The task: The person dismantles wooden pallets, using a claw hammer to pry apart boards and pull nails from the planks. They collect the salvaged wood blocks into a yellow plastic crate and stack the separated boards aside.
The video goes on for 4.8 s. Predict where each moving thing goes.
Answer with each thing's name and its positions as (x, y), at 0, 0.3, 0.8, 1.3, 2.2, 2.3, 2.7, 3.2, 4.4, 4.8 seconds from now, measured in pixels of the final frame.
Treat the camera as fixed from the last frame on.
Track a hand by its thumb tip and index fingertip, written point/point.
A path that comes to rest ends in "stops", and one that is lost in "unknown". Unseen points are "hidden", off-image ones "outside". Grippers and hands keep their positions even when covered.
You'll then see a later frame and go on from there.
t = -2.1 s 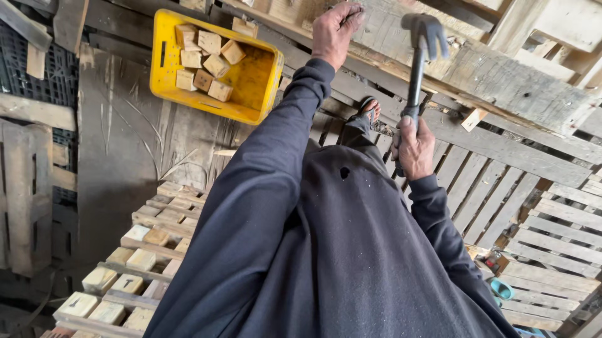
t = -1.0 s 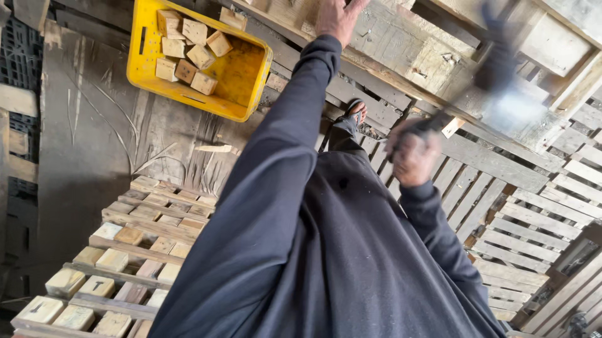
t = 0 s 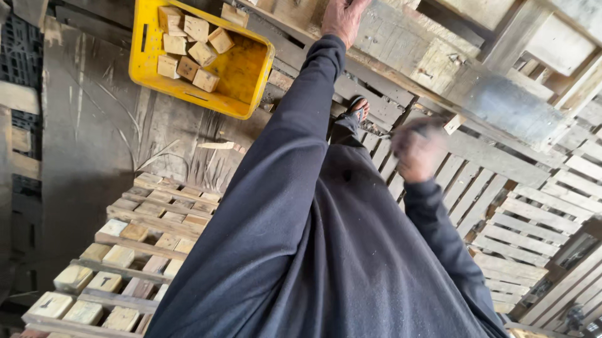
claw hammer: (410, 137) (384, 88) (506, 60) (514, 71) (514, 71) (514, 71) (514, 71) (514, 71) (514, 71) hidden
weathered plank with attached blocks: (427, 69) (430, 72) (384, 88) (439, 102) (439, 86) (439, 76) (395, 187) (365, 241) (235, 294) (189, 304)
right hand: (425, 134)/(413, 123) (383, 130)/(380, 137) (488, 99)/(508, 88) (431, 103)/(456, 82) (468, 88)/(473, 95) (474, 89)/(477, 100) (407, 170)/(417, 183) (339, 221)/(338, 229) (232, 316)/(229, 315) outside/(156, 335)

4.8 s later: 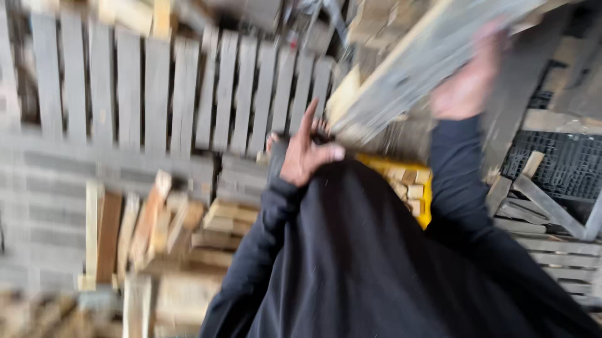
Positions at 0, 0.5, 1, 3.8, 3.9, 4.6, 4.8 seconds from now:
weathered plank with attached blocks: (442, 52) (468, 37) outside outside outside hidden hidden
left hand: (337, 151)/(313, 106) (317, 104)/(306, 82) outside outside outside (176, 98)/(182, 77) (188, 184)/(197, 163)
right hand: (493, 39)/(499, 15) (451, 57)/(461, 45) outside outside (367, 35)/(366, 35) (206, 92)/(192, 94) (212, 170)/(204, 176)

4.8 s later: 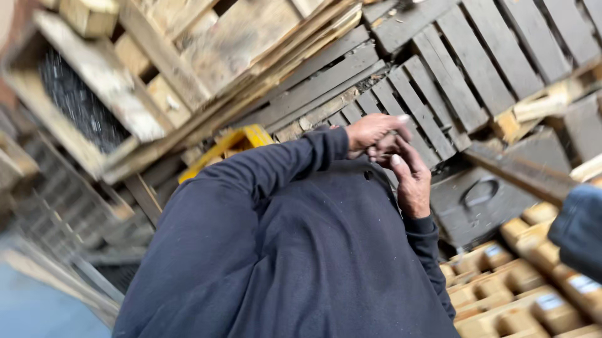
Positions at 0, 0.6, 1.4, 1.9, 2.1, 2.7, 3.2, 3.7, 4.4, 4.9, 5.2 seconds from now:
pale wooden block: hidden hidden outside outside (200, 35) (218, 48) (213, 56) (209, 58) (206, 62) (203, 58) (217, 57)
stained brown wooden block: hidden hidden hidden outside outside (270, 7) (271, 5) stops
left hand: (403, 117)/(408, 139) (315, 116)/(323, 112) outside (165, 10)/(160, 22) (198, 35)/(173, 34) (185, 51)/(211, 61) (233, 67)/(190, 68) (231, 67)/(184, 69) (225, 64)/(190, 71) (209, 50)/(181, 79) (217, 33)/(198, 52)
right hand: (397, 158)/(396, 140) (342, 110)/(336, 106) unknown

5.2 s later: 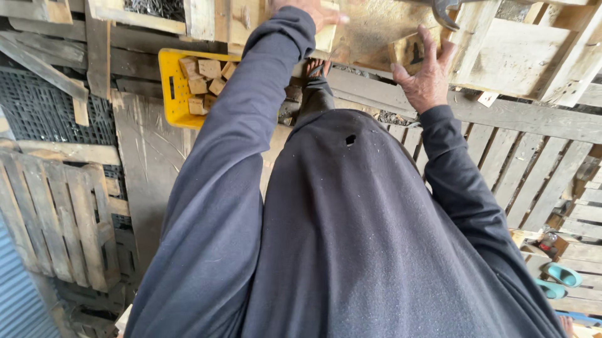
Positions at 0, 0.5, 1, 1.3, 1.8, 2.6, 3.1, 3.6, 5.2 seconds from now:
pale wooden block: (325, 30) (317, 54) (306, 27) (309, 27) (311, 33) stops
stained brown wooden block: (414, 51) (414, 55) (414, 55) (414, 55) (418, 65) (430, 68) (431, 85) (434, 33) (413, 55)
yellowish wooden block: hidden hidden hidden hidden hidden hidden hidden outside (509, 104)
left hand: (346, 15)/(311, 4) (294, 36)/(318, 38) (276, 47)/(265, 28) (330, 62)/(325, 26) (413, 88)/(402, 51) (426, 65)/(411, 40) outside outside (450, 57)/(455, 47)
right hand: (395, 69)/(423, 28) (334, 98)/(356, 17) (320, 59)/outside (338, 86)/(347, 45) (410, 109)/(442, 85) (424, 90)/(453, 71) (395, 115)/(403, 118) (411, 47)/(425, 24) (493, 91)/(558, 97)

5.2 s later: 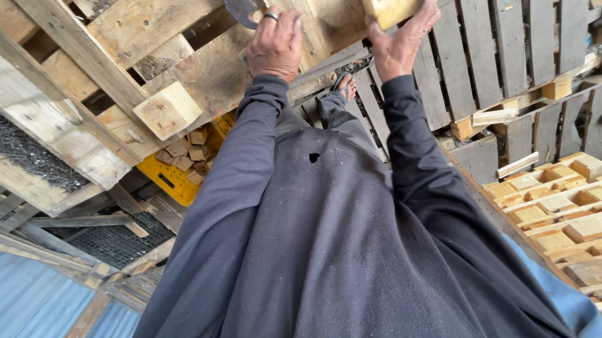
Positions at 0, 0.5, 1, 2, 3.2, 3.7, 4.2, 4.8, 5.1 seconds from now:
loose grey plank: hidden hidden hidden outside hidden (305, 54) (295, 41) (273, 45) (275, 46)
stained brown wooden block: (259, 54) hidden hidden (273, 54) (273, 54) hidden hidden hidden hidden
yellowish wooden block: (393, 10) (390, 12) (382, 20) outside outside hidden hidden hidden hidden
left hand: (297, 21)/(294, 10) (294, 18)/(290, 8) (285, 21)/(282, 14) outside unknown
right hand: (364, 14)/outside (379, 57)/(446, 12) (359, 22)/outside (339, 95)/(345, 83) unknown

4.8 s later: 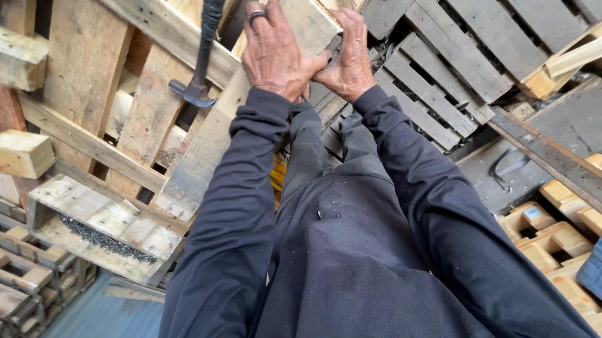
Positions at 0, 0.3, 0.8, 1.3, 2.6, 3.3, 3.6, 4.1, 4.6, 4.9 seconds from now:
claw hammer: (206, 47) (206, 47) (206, 47) (206, 47) (231, 18) (325, 65) (419, 147) (382, 115) (382, 110) (380, 105)
loose grey plank: (230, 108) (231, 109) (231, 109) (233, 106) (257, 93) (257, 93) (257, 93) (257, 93) (247, 91) (243, 90)
handful of nails: hidden hidden hidden hidden (178, 68) (191, 122) (230, 117) (288, 143) (305, 72) (318, 21)
left hand: (324, 50)/outside (324, 46)/outside (324, 46)/outside (323, 50)/(272, 3) (161, 51)/(163, 34) (151, 98)/(182, 110) (204, 101)/(224, 113) (293, 142)/(300, 134) (329, 9)/(324, 11) (331, 27)/(330, 14)
right hand: (307, 67)/(333, 12) (303, 69)/(329, 13) (298, 69)/(328, 14) (301, 70)/(330, 17) (241, 14)/outside (344, 111)/(353, 103) (401, 188)/(410, 183) (370, 161)/(375, 157) (359, 160)/(365, 160) (356, 159)/(362, 157)

